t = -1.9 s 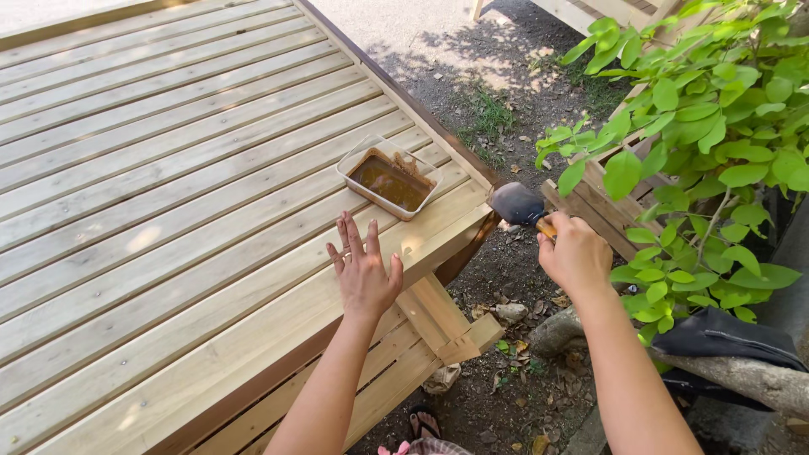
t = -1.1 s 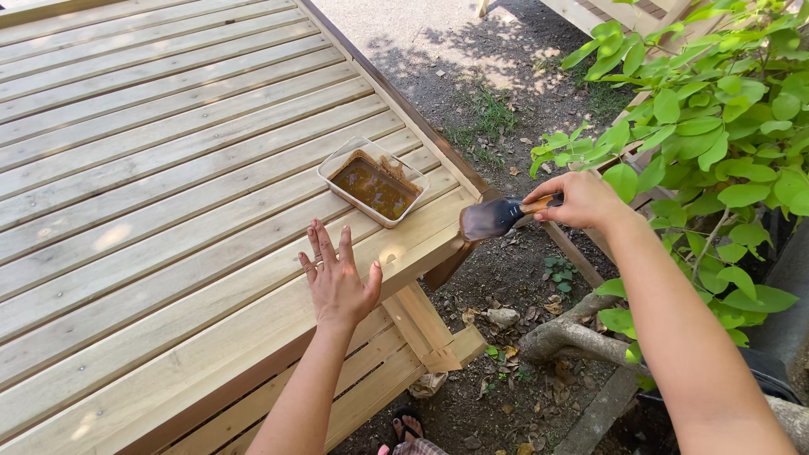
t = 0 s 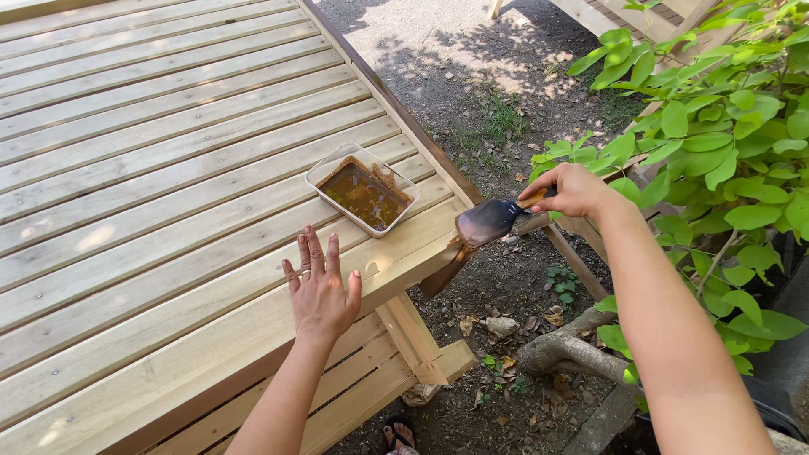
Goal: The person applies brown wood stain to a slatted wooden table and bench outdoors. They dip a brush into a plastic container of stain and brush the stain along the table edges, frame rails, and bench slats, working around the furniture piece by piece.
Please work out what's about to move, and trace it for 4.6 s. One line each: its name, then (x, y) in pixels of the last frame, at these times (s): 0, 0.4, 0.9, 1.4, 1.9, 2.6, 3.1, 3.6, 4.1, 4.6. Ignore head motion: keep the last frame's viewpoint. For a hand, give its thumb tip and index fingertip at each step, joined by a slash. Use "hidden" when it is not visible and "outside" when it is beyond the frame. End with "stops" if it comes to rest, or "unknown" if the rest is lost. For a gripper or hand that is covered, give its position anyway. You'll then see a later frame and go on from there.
black cloth-covered brush with orange handle: (503, 215) (511, 208) (503, 209) (498, 210) (520, 213) (490, 225) (464, 239) (485, 232) (497, 225) (447, 273)
left hand: (354, 271)/(329, 234) (357, 269)/(345, 238) (360, 267)/(343, 235) (360, 264)/(342, 233) (362, 266)/(346, 235) (363, 265)/(347, 236) (364, 265)/(346, 233) (360, 261)/(346, 228) stops
right hand: (531, 216)/(516, 200) (537, 209)/(523, 192) (529, 210)/(514, 192) (529, 212)/(518, 195) (551, 212)/(535, 196) (522, 230)/(509, 211) (494, 240)/(483, 220) (513, 238)/(501, 217) (521, 239)/(520, 221) (467, 302)/(473, 283)

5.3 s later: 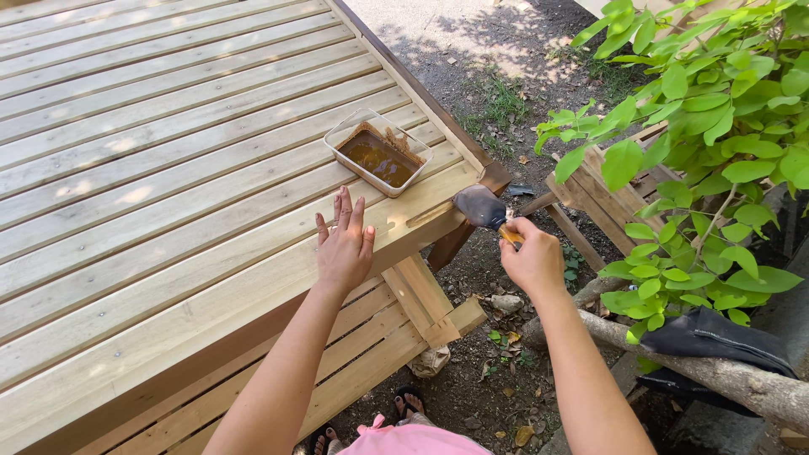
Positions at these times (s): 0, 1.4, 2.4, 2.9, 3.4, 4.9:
black cloth-covered brush with orange handle: (490, 214) (458, 233) (483, 209) (503, 224) (496, 214) (330, 249)
left hand: (370, 226)/(359, 195) (362, 234)/(339, 208) (390, 233)/(375, 206) (378, 238)/(361, 210) (386, 234)/(370, 207) (292, 233)/(265, 205)
right hand: (496, 243)/(502, 228) (473, 262)/(476, 250) (494, 235)/(502, 229) (512, 248)/(519, 239) (504, 237)/(510, 227) (354, 249)/(346, 237)

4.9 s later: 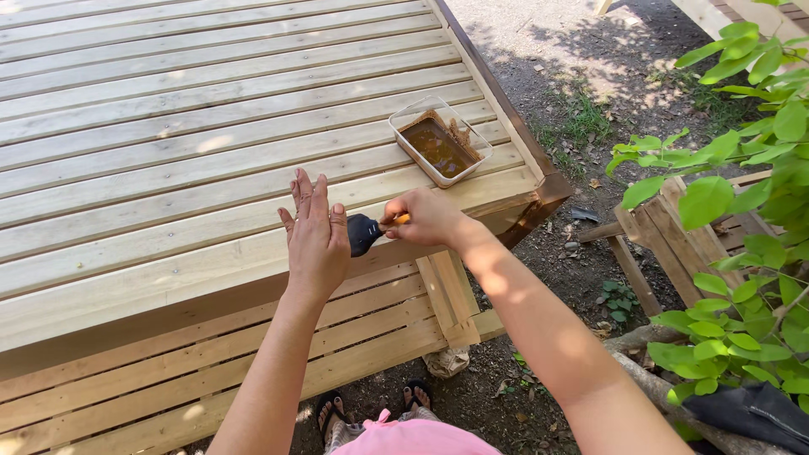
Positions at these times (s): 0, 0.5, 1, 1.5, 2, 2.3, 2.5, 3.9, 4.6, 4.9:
black cloth-covered brush with orange handle: (370, 230) (513, 213) (385, 252) (411, 261) (528, 207) (403, 246) (315, 271) (245, 286) outside (241, 308)
left hand: (337, 206)/(320, 176) (363, 212)/(342, 186) (346, 224)/(326, 194) (316, 248)/(299, 216) (295, 262)/(277, 229) (251, 276)/(232, 244) (221, 286)/(202, 255) (56, 343)/(38, 306) outside (104, 359)/(101, 310)
right hand: (392, 235)/(388, 223) (539, 230)/(542, 216) (404, 282)/(400, 261) (424, 296)/(429, 272) (527, 230)/(533, 225) (401, 279)/(412, 256) (317, 308)/(329, 279) (241, 325)/(259, 295) outside (243, 347)/(275, 328)

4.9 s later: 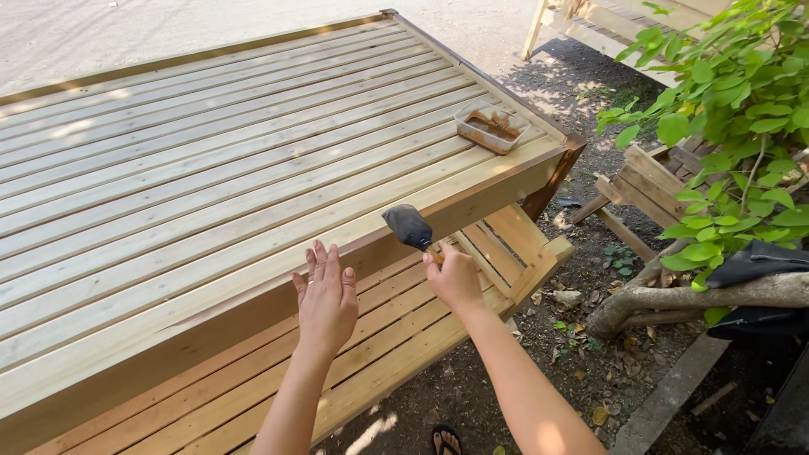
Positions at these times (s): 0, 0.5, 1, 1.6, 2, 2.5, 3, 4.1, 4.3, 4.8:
black cloth-covered brush with orange handle: (415, 233) (555, 169) (506, 194) (317, 274) (200, 323) (309, 262) (151, 341) (135, 353) (39, 394) outside
left hand: (349, 270)/(330, 245) (473, 208)/(456, 190) (441, 219)/(421, 201) (227, 340)/(199, 319) (165, 382)/(131, 362) (120, 359)/(83, 348) (1, 435)/outside outside outside outside
right hand: (427, 254)/(437, 245) (560, 183)/(566, 178) (513, 213)/(517, 204) (323, 302)/(334, 283) (206, 354)/(224, 328) (314, 288)/(325, 271) (157, 384)/(177, 349) (128, 398)/(157, 364) (44, 443)/(74, 401) outside

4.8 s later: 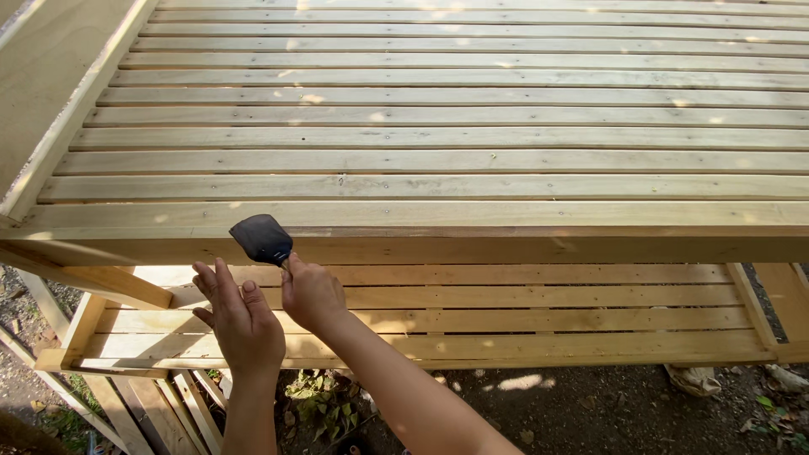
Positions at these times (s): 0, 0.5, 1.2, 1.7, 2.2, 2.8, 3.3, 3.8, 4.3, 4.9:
black cloth-covered brush with orange handle: (271, 246) (579, 253) (353, 249) (197, 238) (295, 238) (102, 246) (290, 243) (203, 241) (112, 239) (183, 236)
left hand: (248, 282)/(218, 260) (402, 263)/(387, 228) (241, 286)/(224, 253) (118, 310)/(97, 284) (172, 269)/(146, 250) (46, 304)/(21, 289) (129, 246)/(109, 225) (114, 266)/(100, 245) (44, 287)/(24, 265) (69, 273)/(48, 252)
right hand: (287, 274)/(294, 258) (575, 277)/(589, 270) (343, 290)/(369, 267) (190, 269)/(215, 267) (297, 262)/(304, 279) (102, 270)/(121, 285) (297, 268)/(300, 291) (207, 266)/(217, 283) (126, 256)/(146, 274) (196, 255)/(202, 278)

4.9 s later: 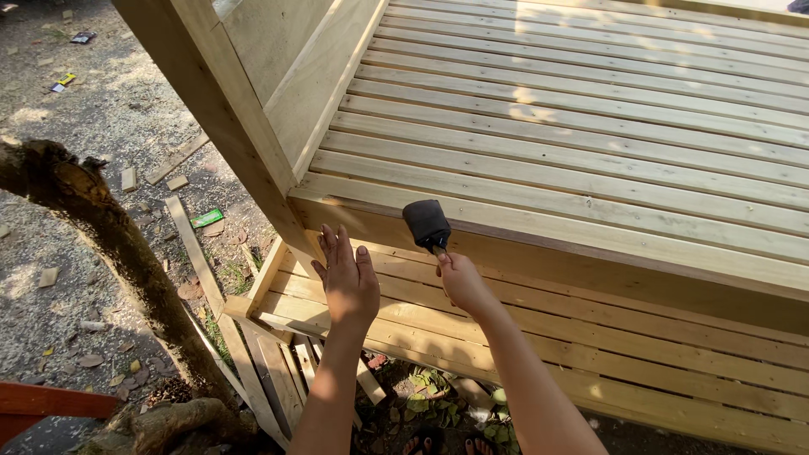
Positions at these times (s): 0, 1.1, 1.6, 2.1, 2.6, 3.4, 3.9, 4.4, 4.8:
black cloth-covered brush with orange handle: (431, 233) (350, 196) (331, 201) (340, 179) (397, 213) (345, 198) (319, 200) (367, 217) (455, 237)
left hand: (362, 249)/(339, 226) (301, 254)/(277, 232) (305, 250)/(280, 231) (297, 254)/(269, 236) (333, 244)/(309, 226) (321, 267)/(297, 245) (306, 270)/(281, 245) (344, 254)/(319, 230) (409, 250)/(387, 225)
right hand: (441, 253)/(439, 276) (357, 203)/(365, 226) (337, 213)/(348, 222) (345, 192)/(357, 213) (415, 228)/(426, 241) (353, 210)/(361, 231) (325, 217)/(333, 232) (378, 237)/(387, 248) (471, 257)/(474, 271)

